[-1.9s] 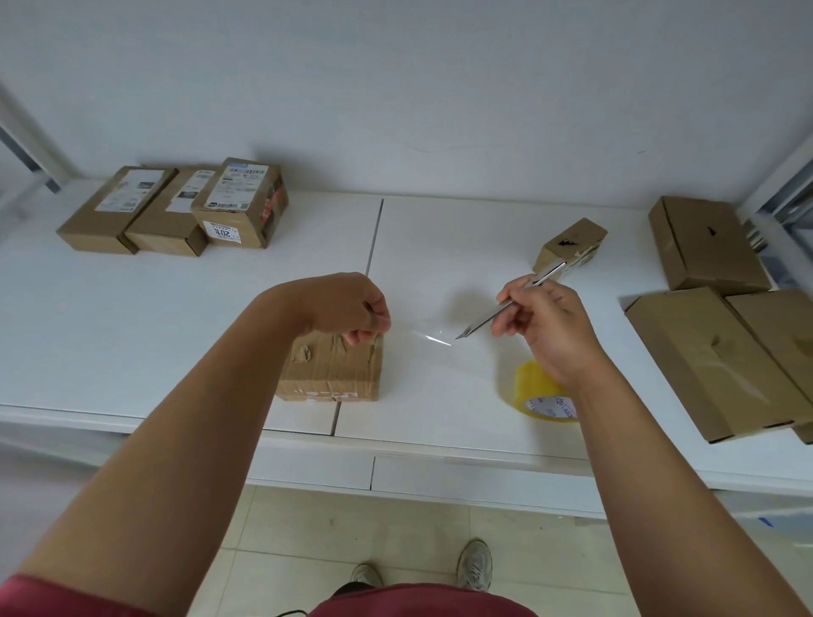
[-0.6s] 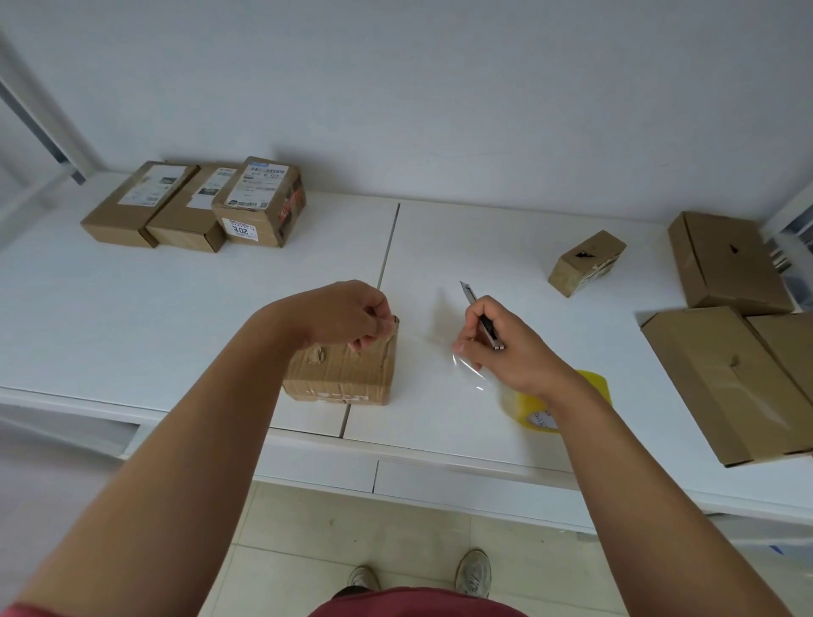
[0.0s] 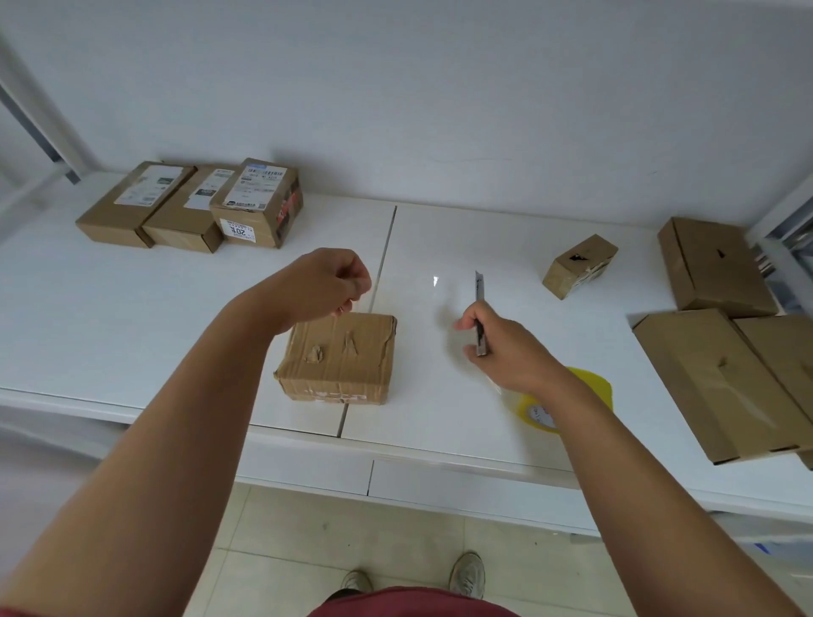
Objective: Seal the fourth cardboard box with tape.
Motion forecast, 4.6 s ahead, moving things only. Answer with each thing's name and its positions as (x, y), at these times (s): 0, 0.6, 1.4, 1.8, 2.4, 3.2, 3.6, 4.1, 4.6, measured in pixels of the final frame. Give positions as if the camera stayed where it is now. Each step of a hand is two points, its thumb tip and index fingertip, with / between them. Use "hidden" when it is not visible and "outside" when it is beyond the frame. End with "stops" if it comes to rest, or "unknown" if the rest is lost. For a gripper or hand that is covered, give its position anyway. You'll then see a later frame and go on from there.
slim metal utility knife: (480, 314) (451, 323) (436, 320) (437, 333) stops
strip of clear tape: (417, 285) (410, 296) (386, 285) (350, 311) (336, 321) (346, 308) (328, 323) (329, 338) (335, 341)
left hand: (359, 285)/(365, 291) (362, 294)/(365, 303) (339, 290)/(339, 295) (324, 303)/(324, 306) (300, 313)/(292, 294) (296, 291)/(293, 290) (299, 327)/(294, 327) (309, 339)/(301, 327) (306, 340)/(304, 328)
right hand: (470, 347)/(469, 332) (462, 366)/(449, 344) (436, 355)/(436, 330) (376, 270)/(363, 294) (391, 307)/(380, 300) (385, 325)/(375, 320) (371, 331)/(365, 332) (373, 327)/(373, 340) (370, 332)/(377, 344)

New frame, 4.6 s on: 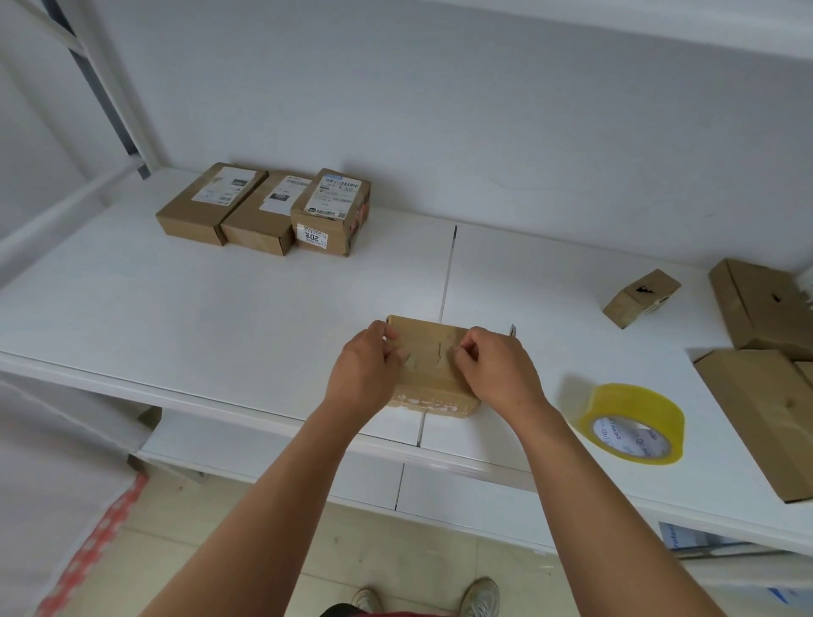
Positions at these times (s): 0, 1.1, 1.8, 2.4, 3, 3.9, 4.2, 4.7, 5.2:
yellowish packing tape roll: (633, 424) (633, 424) (633, 424) (651, 431) (664, 434) (566, 383) (503, 394) (490, 457) (440, 459)
left hand: (396, 348)/(392, 337) (436, 385)/(421, 348) (454, 383)/(451, 334) (557, 410)/(583, 376) (557, 396)/(571, 365) (448, 304)/(470, 276) (433, 292)/(434, 276) (439, 298)/(445, 297) (429, 295)/(437, 294)
right hand: (458, 345)/(463, 357) (445, 378)/(453, 338) (590, 363)/(604, 350) (624, 399)/(653, 426) (657, 396)/(677, 432) (544, 315)/(565, 354) (483, 376)/(485, 338) (457, 398)/(475, 408) (420, 403)/(437, 412)

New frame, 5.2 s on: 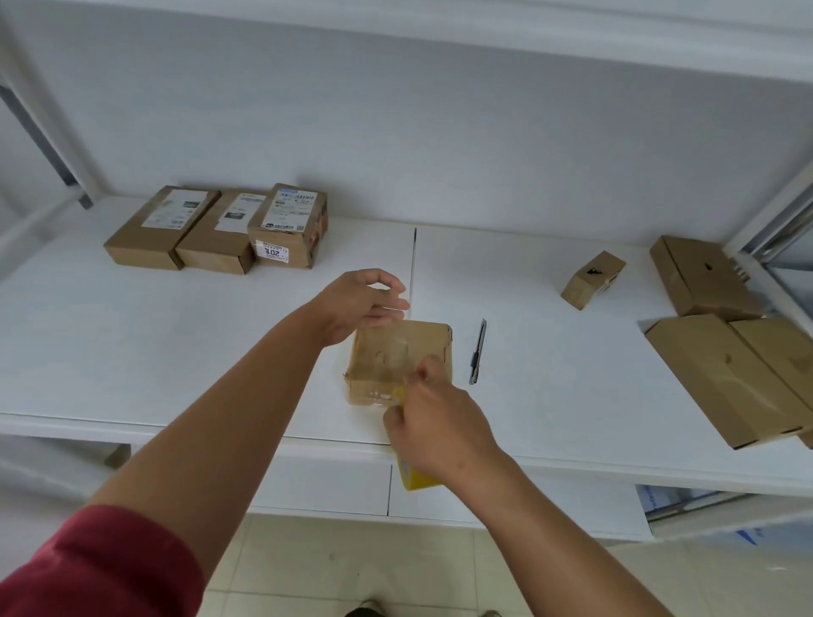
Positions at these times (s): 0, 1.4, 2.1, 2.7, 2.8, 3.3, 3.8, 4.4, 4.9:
worn cardboard box with shipping label: (396, 359) (418, 338) (431, 281) (453, 256) (462, 259) (485, 249) (522, 271) (559, 393) (508, 384)
yellowish packing tape roll: (417, 452) (442, 421) (500, 377) (497, 339) (502, 338) (511, 378) (527, 369) (545, 315) (558, 272)
left hand: (394, 297)/(401, 295) (406, 400)/(393, 314) (417, 305)/(387, 260) (410, 258)/(424, 271) (414, 254)/(432, 272) (422, 238)/(461, 256) (452, 240)/(494, 260) (494, 370)/(505, 307) (469, 385)/(469, 316)
right hand: (395, 402)/(412, 408) (419, 390)/(417, 371) (491, 364)/(494, 322) (480, 342)/(500, 294) (485, 340)/(514, 297) (493, 342)/(498, 363) (508, 356)/(487, 338) (545, 279)/(521, 290) (564, 228)/(537, 242)

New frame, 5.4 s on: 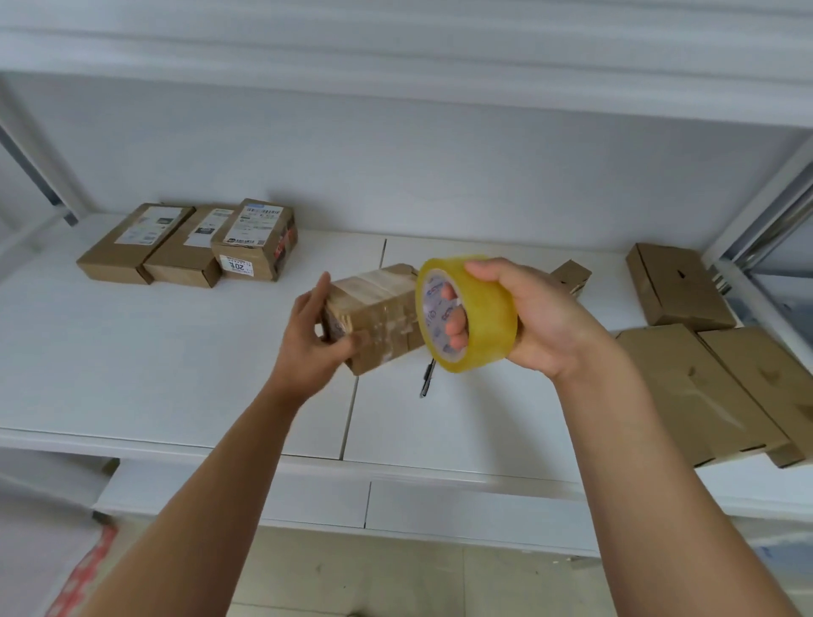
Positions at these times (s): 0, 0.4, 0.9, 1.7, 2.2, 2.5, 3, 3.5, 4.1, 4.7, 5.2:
worn cardboard box with shipping label: (377, 317) (357, 259) (374, 276) (363, 346) (369, 348) (377, 350) (378, 337) (357, 329) stops
yellowish packing tape roll: (465, 314) (452, 377) (452, 388) (435, 402) (435, 412) (439, 412) (491, 396) (544, 385) (510, 381) stops
slim metal utility knife: (428, 377) (428, 377) (428, 377) (428, 377) (428, 377) (428, 377) (428, 377) (428, 377) (427, 364) (437, 332) (481, 266)
left hand: (362, 336)/(328, 275) (313, 279)/(312, 246) (328, 282)/(350, 282) (310, 337)/(352, 352) (374, 352)/(343, 307) (369, 367)/(345, 310) (385, 359)/(375, 309) (361, 346)/(347, 297) (363, 346)/(370, 300) stops
right hand: (470, 268)/(449, 298) (441, 341)/(430, 366) (433, 348)/(433, 381) (408, 361)/(409, 356) (414, 373)/(411, 370) (419, 375)/(416, 371) (464, 364)/(471, 361) (520, 341)/(533, 360) (440, 346)/(426, 346) (453, 335)/(455, 337) (477, 270)/(475, 272)

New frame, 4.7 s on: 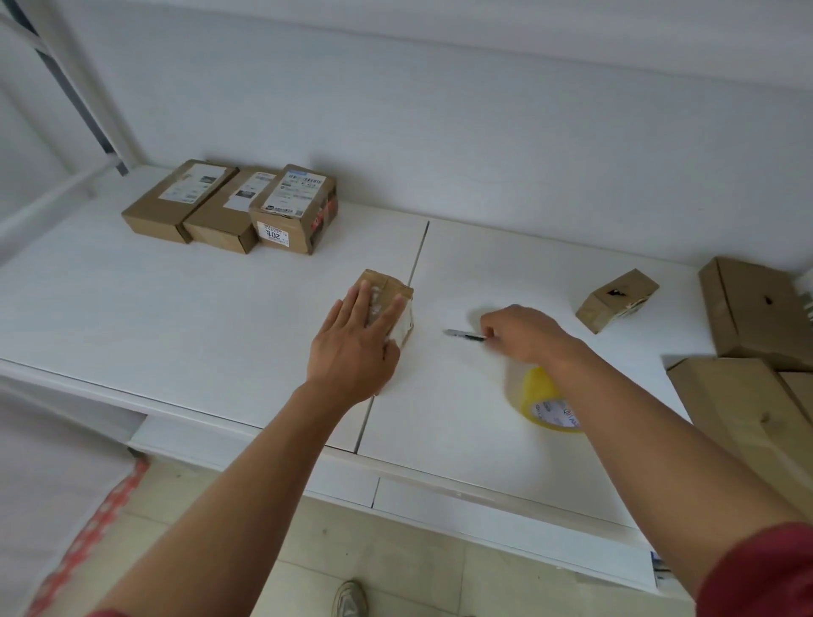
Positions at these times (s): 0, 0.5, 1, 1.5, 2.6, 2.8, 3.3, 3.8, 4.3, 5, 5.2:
worn cardboard box with shipping label: (385, 315) (385, 315) (385, 315) (385, 315) (385, 315) (385, 315) (385, 315) (385, 315) (384, 315) (300, 304) (308, 303)
slim metal utility knife: (475, 337) (544, 275) (521, 299) (508, 306) (486, 272) (477, 282) (463, 288) (475, 302) (488, 311) stops
left hand: (390, 335)/(399, 289) (391, 336)/(400, 290) (390, 336)/(401, 290) (389, 336)/(402, 292) (389, 338)/(402, 293) (391, 338)/(402, 294) (390, 338)/(402, 294) (390, 340)/(402, 296) (392, 339)/(402, 294) (311, 312)/(309, 266) (314, 313)/(313, 260)
right hand: (490, 337)/(492, 339) (528, 271)/(526, 274) (505, 292)/(502, 295) (498, 283)/(494, 302) (475, 259)/(479, 275) (473, 269)/(465, 286) (456, 281)/(448, 293) (481, 310)/(465, 292) (438, 304)/(437, 327) (424, 349)/(437, 350) (424, 349)/(450, 342)

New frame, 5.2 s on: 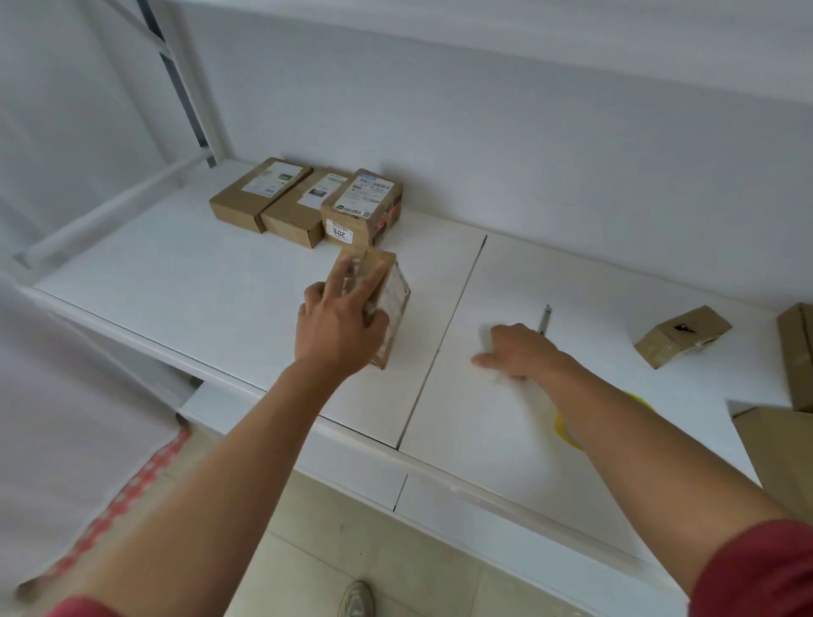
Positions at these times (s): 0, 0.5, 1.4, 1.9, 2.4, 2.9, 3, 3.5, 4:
worn cardboard box with shipping label: (372, 299) (443, 328) (452, 349) (448, 365) (425, 402) (424, 414) stops
left hand: (377, 309)/(383, 260) (412, 321)/(423, 279) (438, 340)/(462, 341) (407, 328)/(429, 325) (403, 360)/(395, 329) (408, 342)/(391, 358) (417, 338)/(396, 351) (427, 344)/(409, 360) (423, 347)/(411, 357)
right hand: (472, 359)/(500, 356) (481, 311)/(463, 316) (503, 352)/(509, 314) (471, 347)/(484, 328) (422, 362)/(417, 349) (425, 348)/(432, 365) (434, 343)/(439, 355) (444, 355)/(454, 364) (447, 345)/(455, 365)

